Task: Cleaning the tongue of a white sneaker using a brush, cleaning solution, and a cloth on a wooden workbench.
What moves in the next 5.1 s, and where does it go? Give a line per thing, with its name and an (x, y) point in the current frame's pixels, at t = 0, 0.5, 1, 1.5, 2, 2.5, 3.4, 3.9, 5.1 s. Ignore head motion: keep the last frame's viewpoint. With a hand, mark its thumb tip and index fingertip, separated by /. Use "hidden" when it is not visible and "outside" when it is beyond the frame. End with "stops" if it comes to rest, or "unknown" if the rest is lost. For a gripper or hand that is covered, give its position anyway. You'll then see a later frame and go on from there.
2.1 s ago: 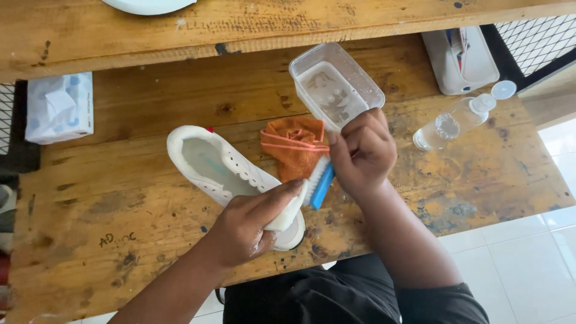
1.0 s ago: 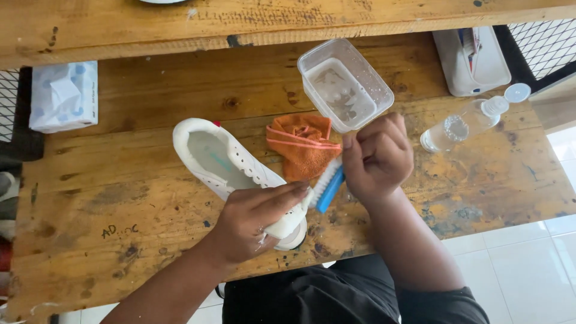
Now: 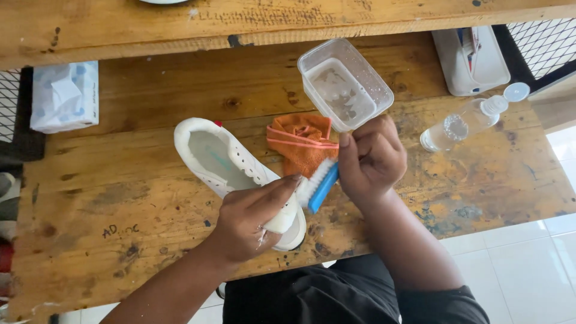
blue and red scrub brush: (336, 168) (292, 224) (335, 157) (284, 215) (326, 161) (287, 216) (332, 160) (286, 212) (334, 163)
left hand: (289, 204)/(301, 186) (292, 197)/(300, 179) (284, 204)/(297, 181) (281, 203)/(289, 176) (290, 206)/(296, 176) (281, 206)/(291, 182) (286, 214)/(294, 177) (283, 218)/(295, 175) (280, 209)/(294, 175)
right hand: (345, 135)/(359, 163) (286, 196)/(309, 208) (346, 127)/(358, 154) (282, 185)/(302, 199) (334, 134)/(345, 157) (280, 198)/(302, 199) (345, 134)/(353, 155) (286, 190)/(303, 200) (349, 139)/(357, 161)

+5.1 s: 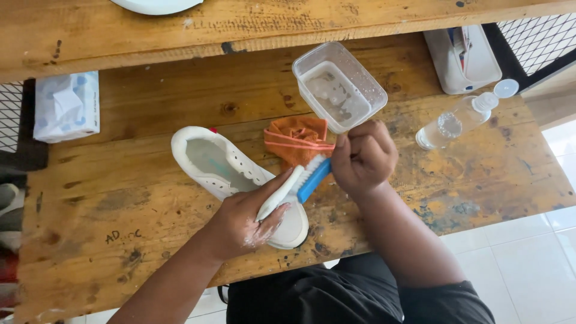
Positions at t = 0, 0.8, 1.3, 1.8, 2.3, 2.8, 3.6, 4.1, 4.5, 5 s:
white sneaker: (240, 187) (239, 186) (239, 187) (239, 187) (237, 186) (239, 188) (234, 193) (233, 193) (232, 194) (221, 196)
blue and red scrub brush: (329, 162) (316, 175) (296, 196) (333, 156) (290, 206) (323, 184) (395, 159) stops
orange cloth: (296, 142) (296, 142) (296, 142) (296, 142) (296, 142) (296, 142) (296, 142) (296, 142) (296, 142) (313, 151)
left hand: (279, 209)/(291, 175) (276, 210)/(286, 172) (283, 218)/(286, 170) (281, 208)/(290, 172) (278, 213)/(290, 174) (282, 206)/(292, 163) (273, 211)/(273, 161) (270, 210)/(270, 161) (272, 211)/(272, 163) (275, 217)/(265, 158)
right hand: (343, 138)/(351, 159) (327, 150)/(339, 171) (304, 170)/(318, 186) (347, 132)/(355, 154) (294, 179)/(310, 194) (331, 156)/(336, 172) (400, 169)/(406, 163) (395, 169)/(396, 169) (328, 184)/(327, 167) (320, 167)/(319, 141)

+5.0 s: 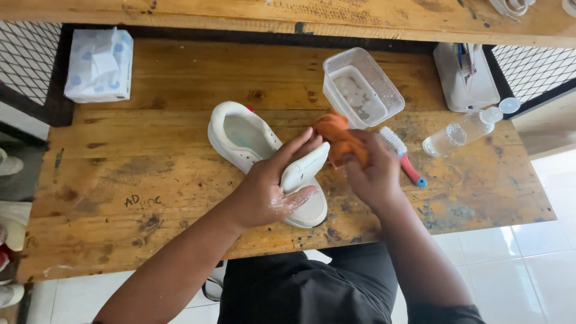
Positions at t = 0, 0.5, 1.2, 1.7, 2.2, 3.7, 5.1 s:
white sneaker: (266, 165) (277, 172) stops
orange cloth: (342, 140) (302, 295) (385, 298) (334, 313) (381, 188) (325, 184) (334, 156)
left hand: (314, 190)/(314, 134) (325, 207)/(333, 192) outside/(326, 233) outside/(359, 299) (311, 210)/(291, 175) (318, 199)/(321, 195) (285, 196)/(284, 192)
right hand: (347, 156)/(350, 132) (282, 323)/outside (385, 294)/(393, 302) (331, 316)/(334, 315) (351, 220)/(393, 167) (325, 203)/(330, 182) (334, 180)/(327, 153)

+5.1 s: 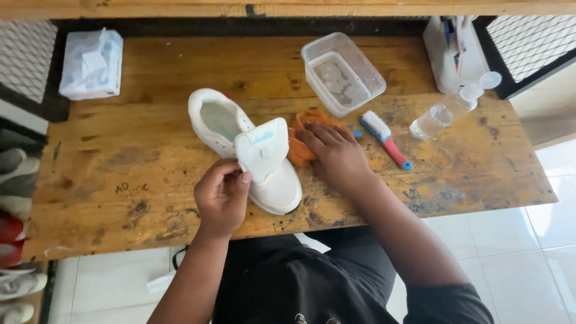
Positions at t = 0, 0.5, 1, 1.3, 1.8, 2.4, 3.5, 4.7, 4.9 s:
orange cloth: (312, 137) (254, 250) (260, 242) (329, 223) (332, 142) (341, 142) stops
clear flip-cap bottle: (445, 112) (445, 112) (445, 112) (445, 112) (445, 112) (445, 112) (439, 121) (423, 120) (421, 120)
right hand: (311, 159)/(301, 132) (252, 252)/(245, 248) (251, 248)/(233, 239) (326, 232)/(315, 203) (342, 160)/(353, 133) (462, 118)/(502, 102) (428, 130)/(453, 106) (432, 135)/(436, 108) (433, 135)/(435, 108)

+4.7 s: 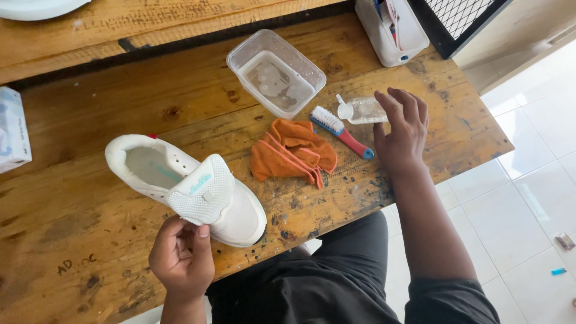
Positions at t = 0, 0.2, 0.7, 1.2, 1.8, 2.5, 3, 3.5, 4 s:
clear flip-cap bottle: (369, 110) (367, 111) (366, 112) (364, 110) (361, 108) (360, 109) (367, 105) (403, 96) (413, 90)
right hand: (382, 122)/(378, 97) (384, 122)/(377, 97) (388, 120)/(375, 98) (387, 119)/(373, 97) (383, 118)/(369, 95) (385, 114)/(368, 95) (373, 118)/(379, 89) (388, 108)/(414, 85) (399, 107)/(437, 89)

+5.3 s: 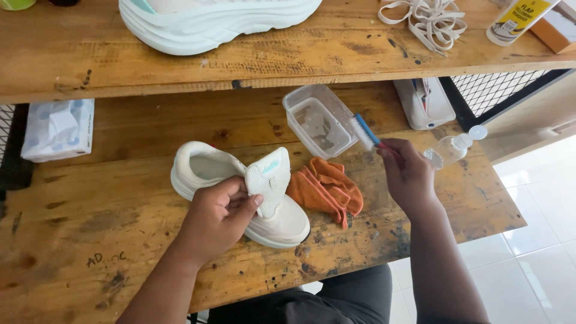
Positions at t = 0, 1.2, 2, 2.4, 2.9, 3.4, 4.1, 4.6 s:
white sneaker: (241, 195) (240, 197) (233, 200) (231, 201) (233, 197) (237, 196) (246, 200) (247, 202)
blue and red scrub brush: (378, 144) (345, 125) (286, 188) (290, 195) (307, 185) (290, 205) (302, 195) (308, 180)
left hand: (260, 194)/(263, 196) (253, 198)/(257, 194) (234, 190)/(251, 188) (234, 192)/(252, 185) (247, 196)/(266, 194) (247, 196)/(267, 194) (252, 200)/(268, 199) (257, 201)/(271, 199)
right hand: (381, 150)/(382, 143) (359, 132)/(345, 122) (293, 193)/(284, 189) (301, 201)/(287, 188) (305, 182)/(310, 180) (292, 189)/(303, 191) (300, 183)/(307, 185) (307, 168)/(319, 175)

